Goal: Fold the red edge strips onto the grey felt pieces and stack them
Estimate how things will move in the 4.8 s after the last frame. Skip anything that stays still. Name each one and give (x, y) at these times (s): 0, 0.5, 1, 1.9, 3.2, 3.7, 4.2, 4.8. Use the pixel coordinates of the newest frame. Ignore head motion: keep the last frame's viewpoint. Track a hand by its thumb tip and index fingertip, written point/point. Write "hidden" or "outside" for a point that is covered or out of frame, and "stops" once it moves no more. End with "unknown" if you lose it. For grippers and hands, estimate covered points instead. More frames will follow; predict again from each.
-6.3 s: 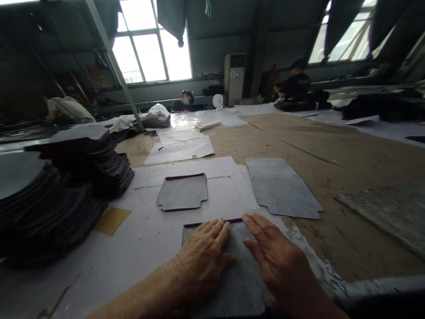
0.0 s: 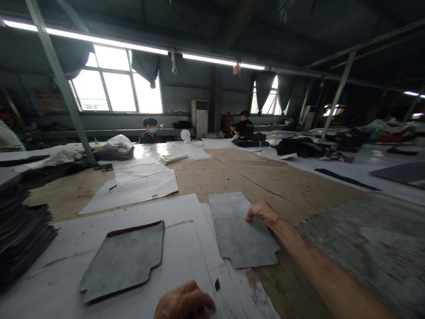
grey felt piece with red edge: hidden hidden hidden hidden (218, 240) outside outside outside
thin stack of flat grey felt pieces: (240, 229) (242, 223) (227, 210) (218, 236) stops
right hand: (247, 212)/(251, 213) (241, 199)/(244, 198) (229, 178)/(231, 178) (238, 277)/(218, 279) unknown

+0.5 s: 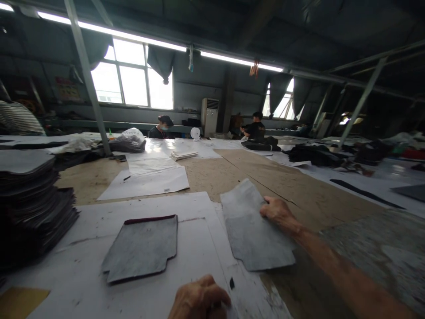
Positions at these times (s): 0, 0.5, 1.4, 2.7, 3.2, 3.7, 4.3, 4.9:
grey felt piece with red edge: hidden hidden hidden (234, 240) outside outside outside outside
thin stack of flat grey felt pieces: (254, 226) (241, 211) (233, 236) (230, 236) stops
left hand: (214, 310)/(230, 307) (217, 312)/(232, 309) (218, 313)/(228, 314) (217, 264)/(214, 251) (189, 300)/(193, 275) (192, 309)/(199, 292) (192, 303)/(208, 289) (189, 314)/(211, 290)
right hand: (256, 202)/(259, 201) (247, 180)/(248, 180) (255, 278)/(234, 277) unknown

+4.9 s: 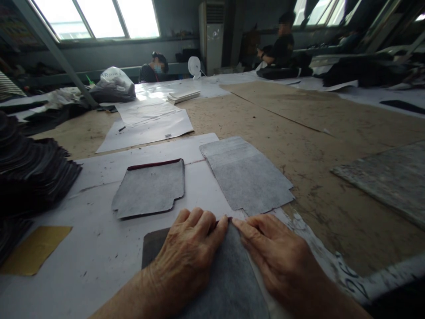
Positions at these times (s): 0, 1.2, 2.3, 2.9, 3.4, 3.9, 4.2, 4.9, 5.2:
grey felt piece with red edge: (209, 275) (199, 283) (180, 280) (180, 279) (180, 274) (176, 272) (172, 265) (172, 275) (176, 266)
left hand: (207, 240)/(229, 221) (187, 235)/(202, 224) (158, 243)/(179, 238) (142, 242)/(156, 248) (133, 245)/(157, 242) (132, 294)/(159, 273) (133, 286)/(156, 271) (128, 298)/(155, 274) (130, 259)/(143, 245)
right hand: (252, 235)/(235, 222) (243, 242)/(225, 225) (199, 235)/(187, 232) (191, 239)/(174, 229) (173, 241)/(166, 247) (171, 240)/(149, 236) (176, 237)/(149, 234) (180, 230)/(176, 231) (173, 236)/(170, 251)

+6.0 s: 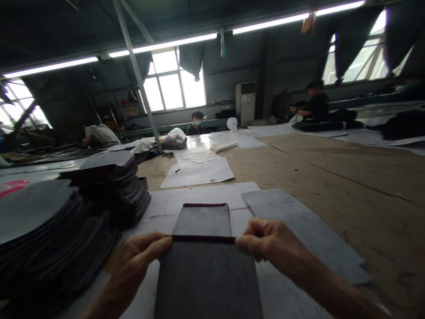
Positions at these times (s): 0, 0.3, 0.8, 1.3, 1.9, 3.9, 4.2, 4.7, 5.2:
grey felt piece with red edge: (207, 282) (203, 231) (200, 231) (201, 226) stops
grey felt piece with red edge: hidden hidden hidden (294, 228) (294, 225) outside outside outside outside
left hand: (171, 238)/(173, 248) (184, 201)/(183, 204) (189, 204)/(186, 203) (198, 221)/(200, 209) (287, 286)/(307, 277) (249, 305)/(251, 286) (247, 305)/(253, 293) (243, 293)/(254, 282) (260, 293)/(280, 292)
right hand: (236, 237)/(245, 245) (221, 200)/(227, 207) (219, 205)/(224, 201) (301, 270)/(289, 255) (314, 254)/(300, 253) outside (317, 277)/(316, 282) outside unknown

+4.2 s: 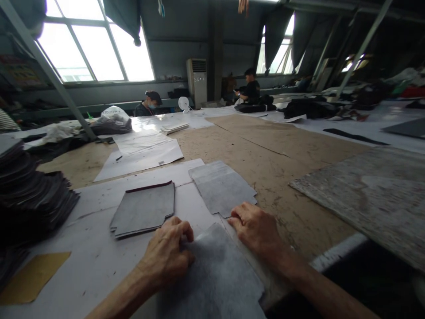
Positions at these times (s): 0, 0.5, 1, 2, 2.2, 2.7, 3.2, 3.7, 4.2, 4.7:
grey felt piece with red edge: (209, 276) (204, 278) (210, 282) (207, 273) (205, 274) (201, 270) (198, 271) (193, 266) stops
left hand: (184, 254)/(190, 243) (182, 246)/(192, 235) (195, 241)/(209, 234) (185, 240)/(199, 236) (185, 243)/(199, 239) (170, 241)/(187, 235) (172, 246)/(185, 239) (152, 247)/(170, 242) (149, 251)/(165, 248) (147, 260)/(154, 267)
right hand: (235, 215)/(234, 218) (259, 233)/(263, 241) unknown

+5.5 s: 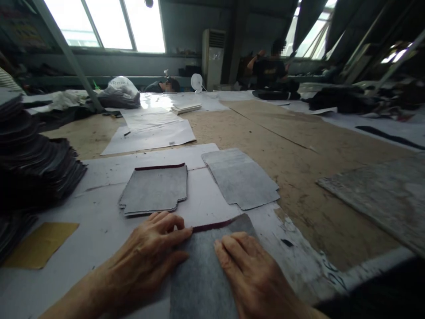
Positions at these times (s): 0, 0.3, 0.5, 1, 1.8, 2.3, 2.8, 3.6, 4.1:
grey felt piece with red edge: (212, 270) (163, 292) (152, 297) (168, 283) (169, 280) (170, 282) (172, 281) (169, 284) (174, 259)
left hand: (180, 249)/(194, 237) (135, 256)/(147, 252) (165, 239)/(174, 229) (187, 233)/(198, 228) (183, 246)/(204, 229) (184, 253)/(206, 232) (164, 246)/(188, 229) (165, 255)/(187, 233) (166, 247)/(179, 222)
right hand: (236, 268)/(214, 246) (182, 284)/(167, 270) (177, 285)/(163, 276) (228, 259)/(206, 243) (228, 249)/(206, 235) (229, 249)/(205, 237) (228, 247)/(206, 238) (204, 247)/(186, 248) (196, 232)/(191, 238)

